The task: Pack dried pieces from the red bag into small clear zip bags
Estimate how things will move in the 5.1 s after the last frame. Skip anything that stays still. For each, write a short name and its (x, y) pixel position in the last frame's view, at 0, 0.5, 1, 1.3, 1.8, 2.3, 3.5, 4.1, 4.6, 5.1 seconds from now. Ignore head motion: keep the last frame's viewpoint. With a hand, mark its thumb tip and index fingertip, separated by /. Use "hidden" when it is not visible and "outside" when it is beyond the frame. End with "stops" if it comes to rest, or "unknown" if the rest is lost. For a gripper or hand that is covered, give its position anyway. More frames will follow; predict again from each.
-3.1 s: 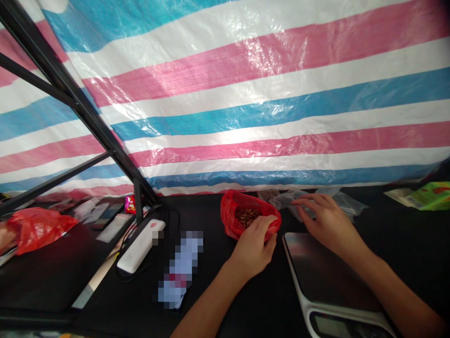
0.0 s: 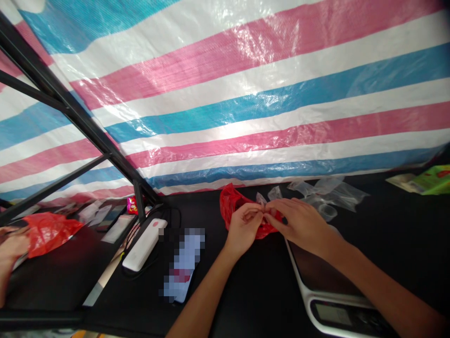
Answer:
small clear zip bag: (262, 204) (263, 206) (253, 204) (253, 206) (259, 204) (249, 200) (286, 187) (301, 190) stops
left hand: (268, 212)/(265, 210) (268, 216)/(263, 216) (250, 206)/(246, 210) (249, 204)/(246, 208) (261, 219)/(257, 196) (254, 211)/(247, 193) (227, 204)/(221, 191) (218, 208)/(225, 195) (264, 232)/(272, 224) (282, 235)/(286, 227)
right hand: (269, 213)/(266, 213) (270, 218)/(271, 221) (270, 207)/(264, 196) (267, 212)/(257, 193) (270, 212)/(260, 191) (269, 218)/(252, 204) (296, 189)/(288, 176) (276, 209)/(268, 205) (281, 205)/(276, 203) (321, 216)/(316, 211)

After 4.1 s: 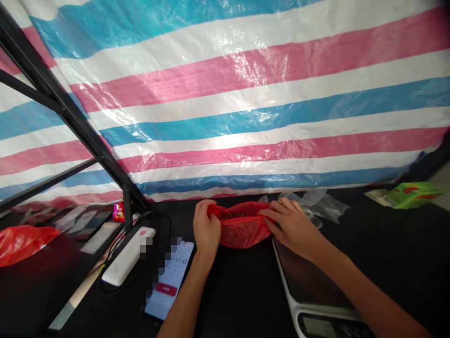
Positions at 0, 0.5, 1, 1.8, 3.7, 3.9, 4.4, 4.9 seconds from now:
small clear zip bag: (288, 199) (288, 199) (288, 199) (288, 199) hidden (211, 204) (216, 209) (220, 211)
small clear plastic cup: (316, 223) (316, 223) (316, 223) (316, 223) (275, 241) (264, 224) (253, 214) (241, 217)
left hand: (210, 217)/(218, 204) (254, 242)/(262, 234) (271, 246)/(275, 238) (326, 337)/(308, 258) unknown
right hand: (266, 219)/(258, 215) (270, 215)/(266, 213) (308, 227)/(303, 222) (304, 211)/(296, 202) (268, 240)/(248, 220) (267, 232)/(254, 210) (260, 218)/(249, 215) (253, 220)/(246, 221)

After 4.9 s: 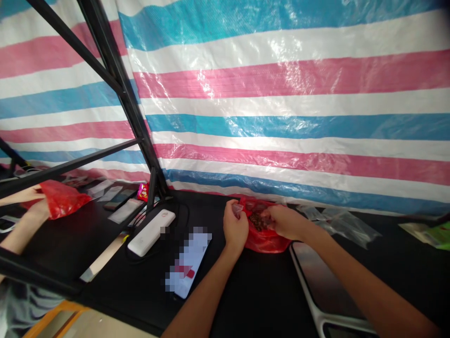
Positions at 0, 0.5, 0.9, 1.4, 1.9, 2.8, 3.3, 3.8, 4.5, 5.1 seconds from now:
small clear zip bag: (237, 210) (231, 211) (233, 206) (254, 220) (253, 224) (250, 222) (241, 217) (232, 211) (243, 218) (236, 213)
small clear plastic cup: (261, 220) (255, 218) (259, 219) (267, 216) (264, 218) (262, 207) (263, 222) (270, 221) (269, 227) (262, 229)
left hand: (240, 214)/(239, 202) (236, 210)/(233, 204) (239, 212)/(230, 195) (256, 224)/(257, 206) (263, 224)/(259, 213) (261, 214)/(257, 213) (246, 220)/(243, 216) (241, 213)/(239, 206) (248, 213)/(252, 208) (243, 208)/(242, 205)
right hand: (273, 225)/(264, 225) (259, 229)/(246, 222) (262, 225)/(257, 215) (269, 219)/(261, 210) (267, 220)/(257, 217) (270, 209)/(258, 199) (270, 221)/(257, 218) (277, 222)/(263, 217) (277, 228)/(268, 226) (264, 232)/(257, 229)

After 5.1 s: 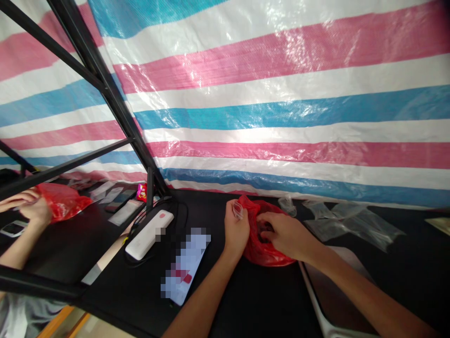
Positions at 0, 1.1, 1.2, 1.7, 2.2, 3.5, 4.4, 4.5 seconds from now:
red plastic bag of dried pieces: (264, 234) (272, 239) (272, 239) (272, 239) (272, 239) (260, 238) (268, 238) (270, 243)
small clear zip bag: (237, 211) (252, 220) (251, 220) (248, 216) (249, 220) (221, 219) (239, 215) (249, 218)
small clear plastic cup: (264, 228) (259, 217) (258, 218) (267, 205) hidden hidden (268, 201) (263, 207)
left hand: (243, 207)/(242, 203) (259, 220)/(257, 216) (260, 221)/(258, 215) (253, 214)/(251, 216) (250, 212)/(248, 218) (221, 209)/(228, 214) (243, 210)/(242, 213) (254, 215)/(252, 216)
right hand: (267, 232)/(259, 229) (268, 217)/(249, 214) (268, 219)/(246, 209) (277, 208)/(262, 205) (275, 243)/(260, 242) (263, 242)/(247, 233) (271, 205)/(264, 198) (271, 211)/(260, 200)

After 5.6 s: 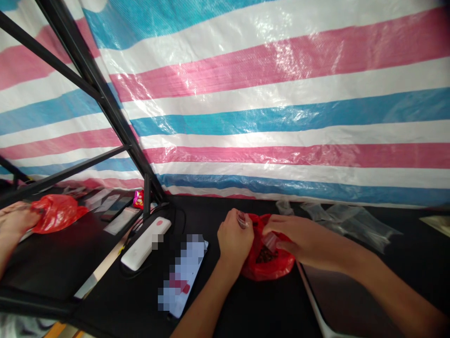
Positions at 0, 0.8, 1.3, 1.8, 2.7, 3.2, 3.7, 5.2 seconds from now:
red plastic bag of dried pieces: (266, 249) (266, 243) (261, 244) (257, 246) (270, 249) (270, 249) (270, 249) (253, 233)
small clear zip bag: (242, 221) (233, 218) (225, 219) (224, 220) (253, 229) (252, 229) (240, 221) (345, 290)
small clear plastic cup: (271, 241) (272, 228) (263, 237) (261, 238) (260, 223) (260, 222) (269, 229) hidden
left hand: (245, 216)/(245, 223) (237, 219)/(239, 216) (232, 213)/(232, 212) (229, 213)/(229, 213) (260, 227)/(258, 219) (263, 226)/(259, 220) (249, 214)/(241, 212) (284, 254)/(287, 244)
right hand: (276, 236)/(266, 239) (289, 231)/(270, 226) (274, 240)/(261, 235) (263, 244)/(251, 242) (270, 223)/(252, 218) (269, 220)/(254, 218) (273, 229)/(265, 222) (321, 259)/(322, 264)

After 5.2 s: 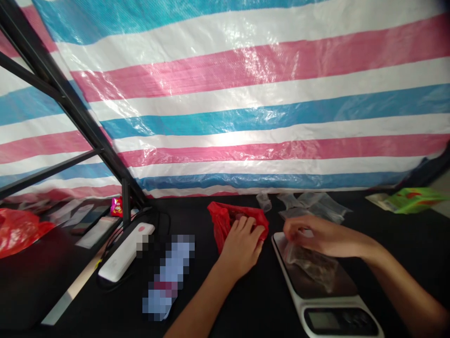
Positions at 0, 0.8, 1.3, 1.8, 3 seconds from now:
small clear zip bag: (310, 263) (313, 260) (308, 258) (269, 231) (269, 224)
left hand: (263, 241)/(265, 232) (264, 238)/(272, 239) (242, 220)/(248, 219) (222, 211)/(227, 210) (219, 211)/(225, 210)
right hand: (292, 240)/(293, 245) (300, 209)/(293, 213) (298, 262)/(283, 230) (264, 232)/(253, 207) (265, 227)/(255, 210)

